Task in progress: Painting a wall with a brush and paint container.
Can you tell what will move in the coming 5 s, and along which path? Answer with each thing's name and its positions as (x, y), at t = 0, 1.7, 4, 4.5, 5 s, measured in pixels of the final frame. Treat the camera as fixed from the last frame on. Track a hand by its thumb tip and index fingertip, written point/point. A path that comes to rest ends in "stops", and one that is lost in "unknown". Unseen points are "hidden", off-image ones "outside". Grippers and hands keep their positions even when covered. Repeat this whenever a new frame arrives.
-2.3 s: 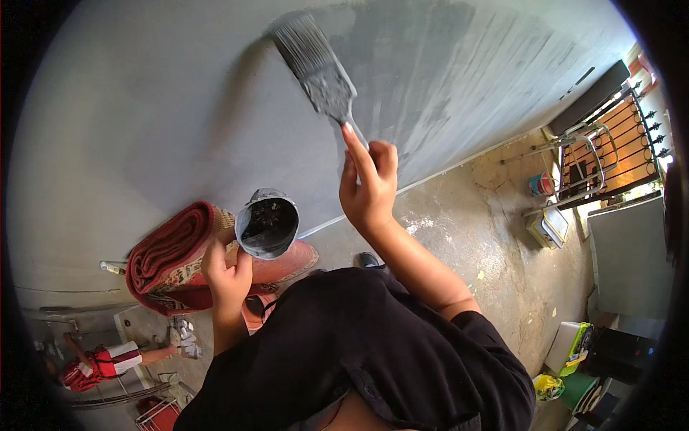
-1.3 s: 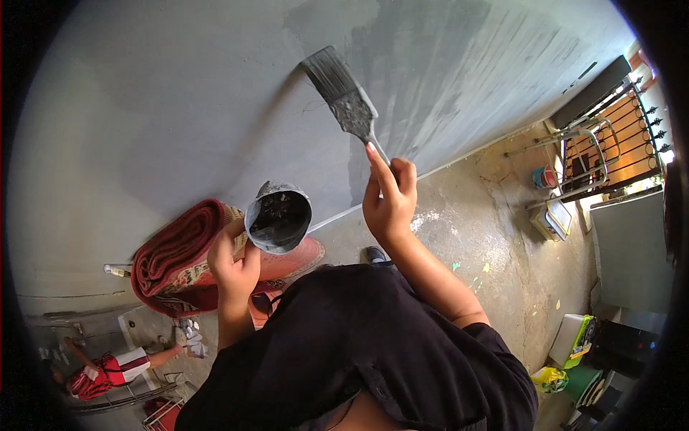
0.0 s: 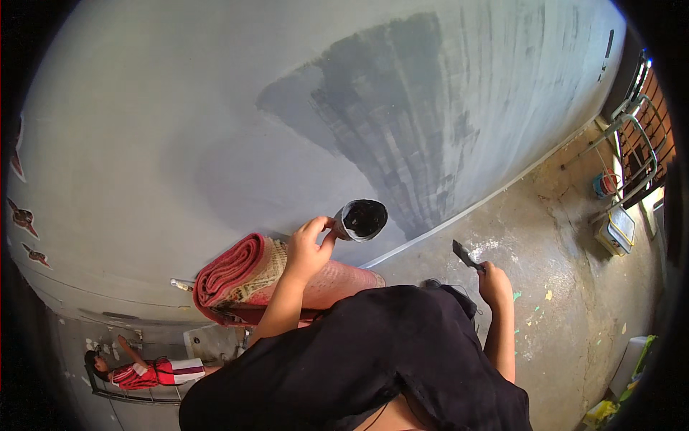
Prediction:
wide grey paintbrush: (468, 259) (381, 260) (356, 253) (358, 258) (343, 264)
small grey paint container: (361, 220) (356, 254) (340, 240) (347, 242) (322, 250)
left hand: (332, 234)/(331, 224) (332, 273)/(328, 263) (317, 250)/(315, 242) (323, 248)/(323, 238) (301, 261)/(296, 252)
right hand: (480, 273)/(484, 269) (599, 413)/(598, 403) unknown

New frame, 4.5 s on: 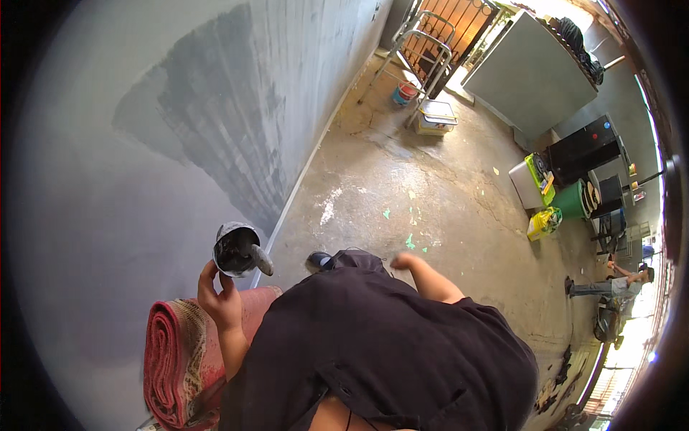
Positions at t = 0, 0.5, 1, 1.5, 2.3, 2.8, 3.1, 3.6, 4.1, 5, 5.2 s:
wide grey paintbrush: (256, 254) (250, 266) (265, 205) (283, 169) (277, 177) (270, 184) (274, 183) (272, 177) (263, 182) (272, 171) (270, 173)
small grey paint container: (237, 249) (224, 270) (255, 226) (285, 197) (281, 207) (279, 214) (281, 212) (279, 208) (273, 212) (278, 203) (278, 204)
left hand: (222, 271)/(215, 261) (214, 298)/(205, 293) (258, 252)/(250, 253) (300, 215)/(290, 220) (305, 212)/(297, 218) (307, 216)/(295, 222) (308, 218)/(297, 223) (303, 216)/(295, 222) (294, 220)/(287, 227) (297, 212)/(290, 219) (297, 212)/(291, 220)
right hand: (397, 268)/(399, 267) (406, 260)/(406, 261) (308, 173)/(300, 173) (328, 214)/(304, 211) (303, 214)/(294, 203) (292, 206)/(297, 204) (311, 211)/(299, 205) (296, 208)/(296, 208) (321, 178)/(322, 180) (329, 189)/(322, 191) (337, 193)/(327, 198)

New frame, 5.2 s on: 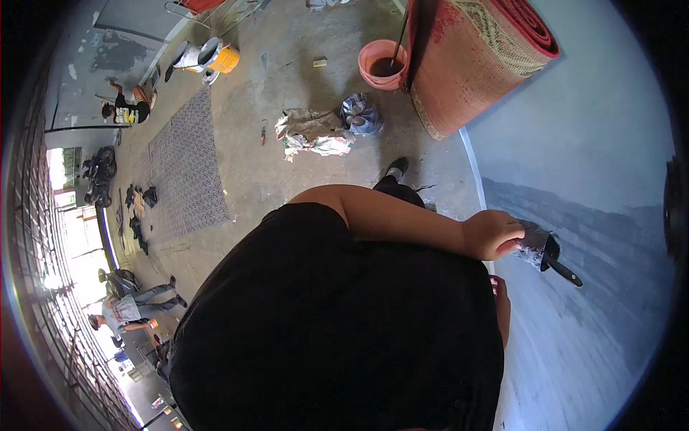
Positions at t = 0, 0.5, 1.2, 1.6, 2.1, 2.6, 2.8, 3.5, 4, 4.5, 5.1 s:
wide grey paintbrush: (561, 269) (559, 262) (556, 251) (555, 242) (550, 243) (550, 249) (552, 249) (543, 184) (549, 186) (517, 235) (503, 221)
small grey paint container: (537, 245) (533, 240) (529, 231) (527, 220) (523, 221) (524, 226) (526, 228) (516, 174) (527, 168) (501, 197) (482, 188)
left hand: (515, 248)/(516, 238) (510, 248)/(511, 235) (503, 237)/(505, 226) (499, 227)/(501, 216) (495, 228)/(497, 219) (498, 233)/(499, 224) (499, 235)/(501, 226) (490, 180)/(488, 168) (499, 161)/(499, 152) (477, 185)/(485, 181) (453, 182)/(466, 175)
right hand: (483, 288)/(488, 276) (484, 285)/(487, 275) (486, 278)/(490, 267) (478, 276)/(483, 263) (491, 267)/(496, 257) (492, 268)/(496, 258) (494, 268)/(499, 258) (497, 287)/(503, 280) (500, 282)/(506, 276) (507, 257)/(533, 246) (498, 230)/(509, 218)

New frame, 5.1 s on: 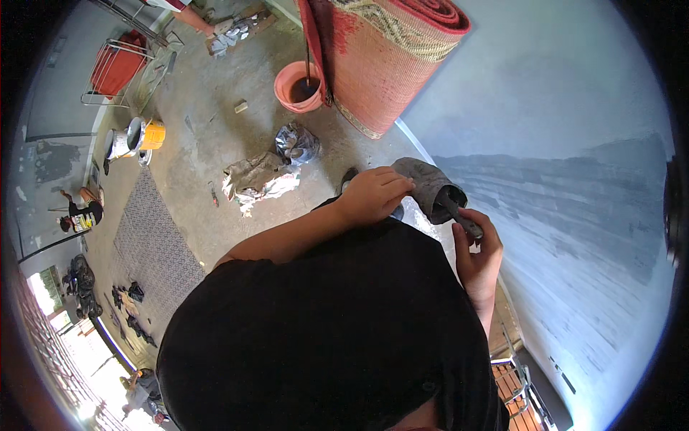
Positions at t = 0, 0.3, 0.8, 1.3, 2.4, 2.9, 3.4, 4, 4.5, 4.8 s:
wide grey paintbrush: (460, 217) (468, 218) (515, 239) (548, 241) (625, 237) (616, 202) (602, 185) (565, 183) (611, 189) (548, 193)
small grey paint container: (431, 191) (435, 190) (458, 188) (485, 176) (491, 117) (464, 107) (465, 116) (460, 105) (462, 111) (450, 98)
left hand: (402, 196)/(411, 186) (405, 197)/(416, 186) (431, 193)/(438, 184) (455, 176)/(457, 166) (463, 105)/(465, 97) (436, 96)/(440, 87) (437, 97)/(443, 91) (430, 91)/(432, 83) (432, 94)/(435, 87) (420, 82)/(423, 73)
right hand: (458, 227)/(464, 212) (466, 231)/(473, 218) (544, 286)/(541, 275) (554, 296)/(547, 281) (579, 280)/(604, 277) (561, 232)/(596, 228) (547, 210)/(581, 208) (517, 205)/(549, 202) (553, 208)/(587, 207) (502, 211)/(531, 208)

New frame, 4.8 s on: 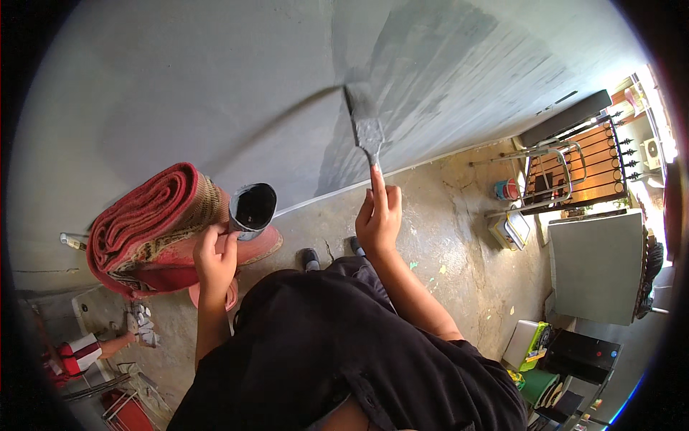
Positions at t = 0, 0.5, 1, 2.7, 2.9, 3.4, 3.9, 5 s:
wide grey paintbrush: (368, 134) (351, 136) (349, 127) (374, 84) (362, 82) (372, 61) (372, 77) (375, 122)
small grey paint container: (253, 209) (249, 210) (246, 215) (251, 209) (251, 209) (240, 209) (235, 214) (247, 208)
left hand: (233, 234)/(225, 228) (229, 235)/(222, 230) (226, 240)/(219, 234) (231, 234)/(225, 228) (232, 234)/(225, 228) (221, 234)/(216, 229) (218, 239)/(211, 234) (232, 232)/(224, 229)
right hand: (371, 191)/(377, 162) (357, 190)/(360, 162) (356, 186)/(359, 157) (367, 159)/(376, 129) (362, 154)/(370, 121) (368, 141)/(377, 108) (372, 153)/(379, 124) (377, 185)/(391, 156)

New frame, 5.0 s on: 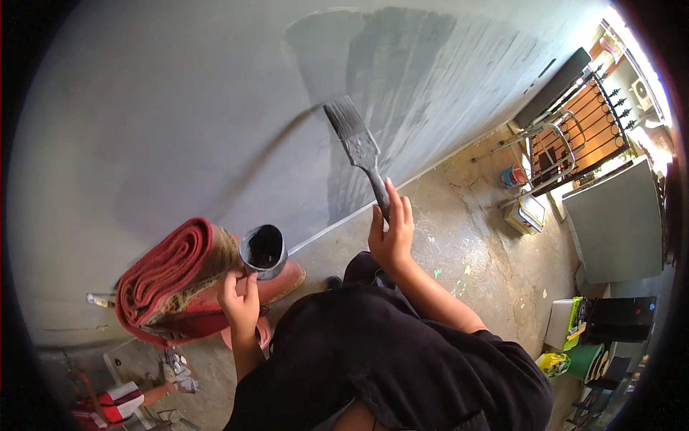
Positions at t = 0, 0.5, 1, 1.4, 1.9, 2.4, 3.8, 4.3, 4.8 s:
wide grey paintbrush: (362, 150) (433, 108) (431, 96) (437, 116) (409, 50) (416, 53) (377, 121) (372, 114) (354, 172)
small grey paint container: (263, 251) (286, 265) (283, 277) (299, 256) (285, 298) hidden (281, 300) stops
left hand: (252, 276)/(245, 274) (280, 274)/(271, 275) (333, 233)/(325, 232) (294, 266)/(285, 268) (289, 302)/(282, 304) unknown
right hand: (377, 208)/(383, 179) (441, 155)/(451, 140) (461, 132)/(460, 120) (498, 110)/(483, 111) (483, 83)/(467, 73) (478, 145)/(489, 113) (384, 188)/(382, 172) (380, 184)/(375, 168) (374, 221)/(367, 208)

